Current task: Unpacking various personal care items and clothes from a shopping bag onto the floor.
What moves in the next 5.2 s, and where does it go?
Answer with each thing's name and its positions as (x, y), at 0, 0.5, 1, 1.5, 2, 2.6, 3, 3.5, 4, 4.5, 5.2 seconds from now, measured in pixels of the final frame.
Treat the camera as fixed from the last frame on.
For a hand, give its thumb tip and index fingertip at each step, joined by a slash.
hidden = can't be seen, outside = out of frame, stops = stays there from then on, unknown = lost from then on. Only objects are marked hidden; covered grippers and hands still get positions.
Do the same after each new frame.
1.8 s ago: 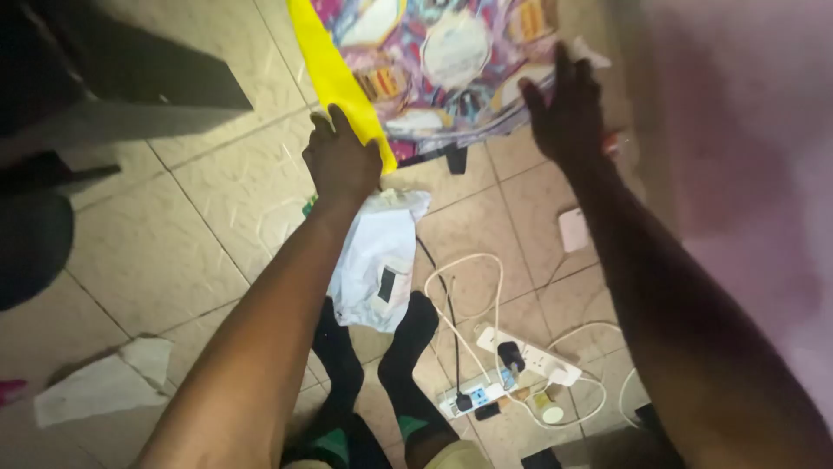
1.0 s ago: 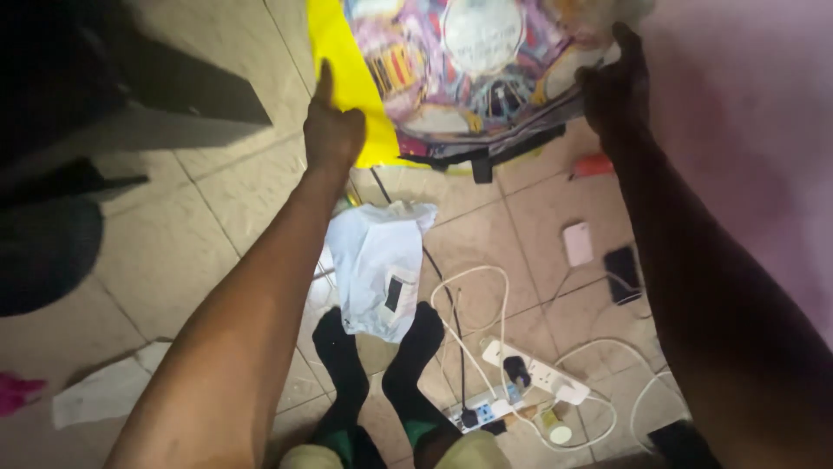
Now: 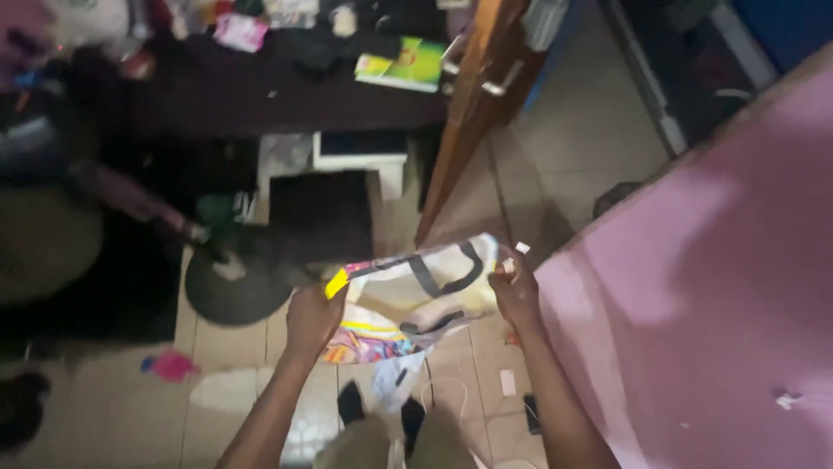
colorful shopping bag with yellow sides: (410, 297) (360, 344) (358, 346) (340, 363) (342, 380) (376, 355) (385, 322) (379, 318) (315, 423) outside outside
left hand: (345, 280)/(334, 274) (297, 331)/(299, 336) (275, 313)/(277, 307) (260, 322)/(263, 325) (300, 354)/(313, 314) (353, 300)/(346, 306) (342, 293)/(344, 297) (328, 278)/(335, 294) (284, 378)/(288, 375) outside outside
right hand: (479, 276)/(500, 243) (387, 409)/(370, 354) (401, 419)/(390, 408) (382, 409)/(368, 377) (380, 380)/(371, 383) (449, 379)/(434, 374) (454, 319)/(443, 317) (439, 300)/(426, 300) (280, 363)/(269, 348) (97, 459)/(74, 452) outside

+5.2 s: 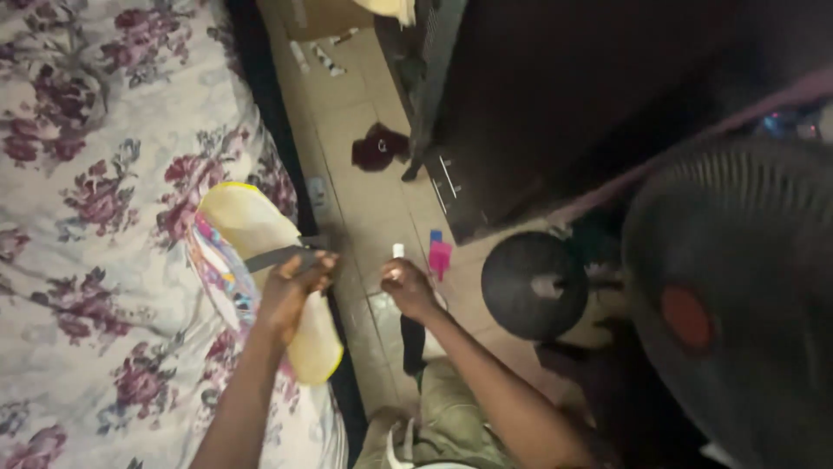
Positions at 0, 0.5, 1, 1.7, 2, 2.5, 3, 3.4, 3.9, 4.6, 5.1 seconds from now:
colorful shopping bag with yellow sides: (260, 271) (251, 146) outside (343, 70) (341, 67) (337, 60) (349, 77) (330, 89) (328, 107) (323, 92) (326, 65)
maroon cap: (379, 149) (379, 149) (379, 149) (388, 145) (395, 164) (403, 138) (403, 78) (368, 108) (327, 130) (344, 129) (351, 91)
left hand: (329, 260)/(325, 252) (238, 76)/(240, 70) outside (324, 41)/(328, 43) unknown
right hand: (383, 283)/(384, 270) (376, 176)/(380, 166) (385, 116)/(388, 113) (376, 152)/(391, 131) (386, 169)/(393, 154) (406, 141)/(413, 130) (410, 96)/(410, 76) (362, 113)/(368, 108) (373, 140)/(378, 126) (366, 117)/(369, 124) (376, 88)/(377, 91)

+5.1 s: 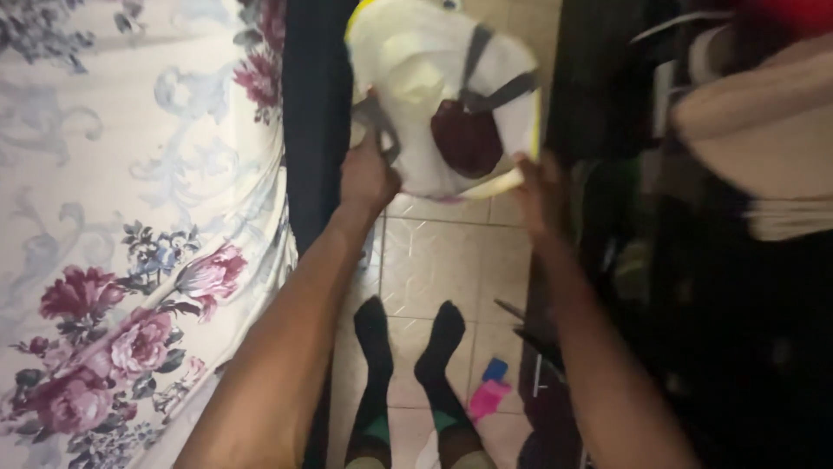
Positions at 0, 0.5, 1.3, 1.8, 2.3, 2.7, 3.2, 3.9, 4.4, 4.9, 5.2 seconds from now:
colorful shopping bag with yellow sides: (442, 102) (426, 162) (421, 157) (461, 106) stops
maroon cap: (466, 137) (446, 131) stops
pack of pet wipes: (371, 242) (371, 242) (425, 246) (479, 263) (470, 215) (464, 239) (438, 229) (437, 216) (440, 205) stops
left hand: (383, 168)/(378, 129) (388, 160)/(383, 130) (395, 181)/(387, 160) (455, 235)/(431, 203) (466, 209)/(471, 182) (448, 201)/(485, 202) (402, 190)/(462, 200) (402, 175)/(457, 157) (423, 173)/(458, 171) (421, 172)/(456, 168) (422, 171)/(464, 173)
right hand: (517, 169)/(515, 169) (402, 246)/(405, 245) (431, 247)/(425, 245) (493, 265)/(488, 266) (514, 214)/(518, 191) (487, 207)/(495, 195) (476, 243)/(485, 231) (469, 284)/(482, 257) (461, 272)/(483, 245) (457, 272)/(467, 253) (462, 266)/(473, 254)

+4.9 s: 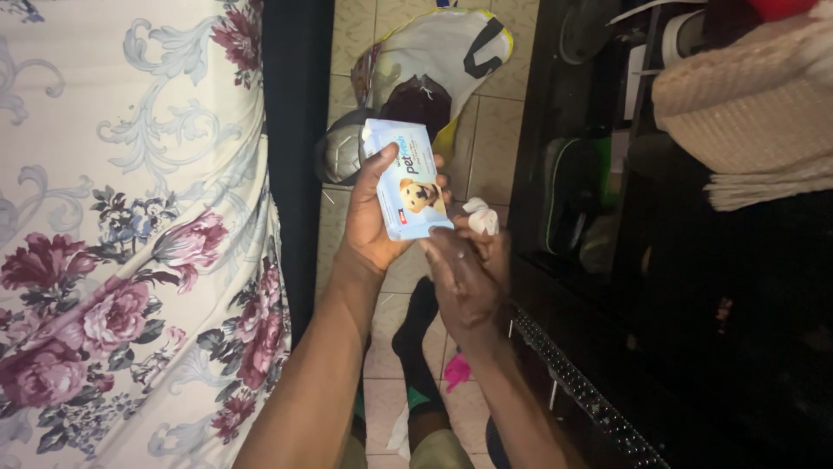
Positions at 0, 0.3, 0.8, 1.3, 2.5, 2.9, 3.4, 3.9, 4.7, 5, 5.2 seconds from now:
pack of pet wipes: (409, 180) (410, 184) (409, 186) (413, 188) (430, 210) (424, 202) (424, 198) (417, 186) (416, 166) (404, 153) (391, 151)
left hand: (389, 149)/(425, 147) (391, 149)/(432, 152) (394, 153)/(431, 155) (399, 155)/(433, 159) (423, 249)/(427, 166) (428, 187)/(388, 156) (420, 177)/(400, 174) (401, 160)/(396, 161) (417, 208)/(400, 151) (402, 195)/(393, 142) (394, 191)/(382, 133)
right hand: (424, 249)/(434, 230) (429, 243)/(440, 231) (433, 256)/(429, 239) (441, 261)/(441, 245) (454, 204)/(453, 182) (472, 207)/(474, 184) (468, 208)/(475, 179) (507, 190)/(483, 155) (439, 175)/(455, 127) (420, 161)/(438, 114) (417, 149)/(432, 114)

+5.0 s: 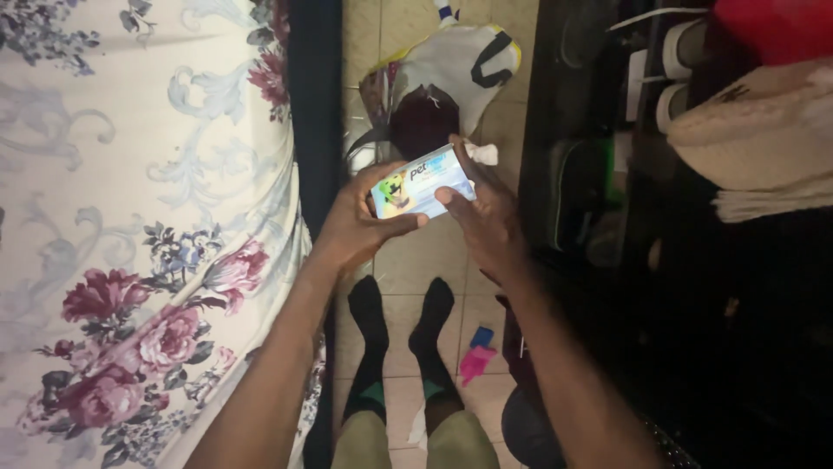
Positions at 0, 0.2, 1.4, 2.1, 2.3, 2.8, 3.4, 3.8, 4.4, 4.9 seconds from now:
colorful shopping bag with yellow sides: (432, 89) (432, 89) (439, 125) (417, 120) (423, 123) (423, 136) stops
pack of pet wipes: (422, 185) (410, 184) (401, 102) hidden hidden hidden hidden hidden hidden hidden
white bottle with pink cap: hidden outside outside outside outside outside outside outside outside (420, 36)
left hand: (422, 224)/(409, 172) (414, 220)/(399, 165) (368, 64)/(368, 55) (418, 70)/(415, 31) (415, 57)/(409, 26) outside outside outside outside outside
right hand: (439, 195)/(451, 146) (436, 186)/(446, 147) (413, 107)/(415, 95) outside outside outside (399, 4)/outside outside outside (450, 36)/outside

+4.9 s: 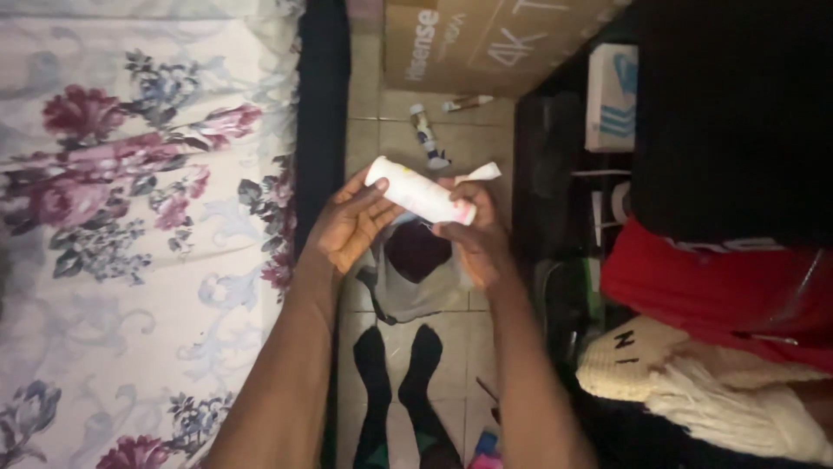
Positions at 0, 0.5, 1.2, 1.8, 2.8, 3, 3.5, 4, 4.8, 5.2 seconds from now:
colorful shopping bag with yellow sides: (419, 267) (419, 267) (419, 267) (427, 255) (417, 241) stops
white bottle with pink cap: (420, 193) (460, 217) (403, 231) stops
spray bottle with blue and white trigger: (427, 135) (427, 135) (427, 135) (427, 135) (422, 134) (422, 137) (405, 148) (384, 209) (412, 266) (418, 264)
left hand: (382, 189)/(387, 163) (430, 212)/(426, 217) (415, 273)/(421, 273) (395, 196)/(403, 194) (416, 145)/(413, 144) (416, 149)/(410, 146) (379, 150)/(383, 143) (373, 183)/(374, 179) (411, 251)/(416, 251) (408, 267)/(416, 272)
right hand: (439, 232)/(454, 196) (486, 226)/(501, 210) (448, 235)/(461, 220) (445, 189)/(447, 189) (420, 148)/(437, 137) (419, 151)/(435, 145) (425, 145)/(406, 147) (391, 233)/(397, 201) (409, 264)/(407, 269) (414, 256)/(415, 270)

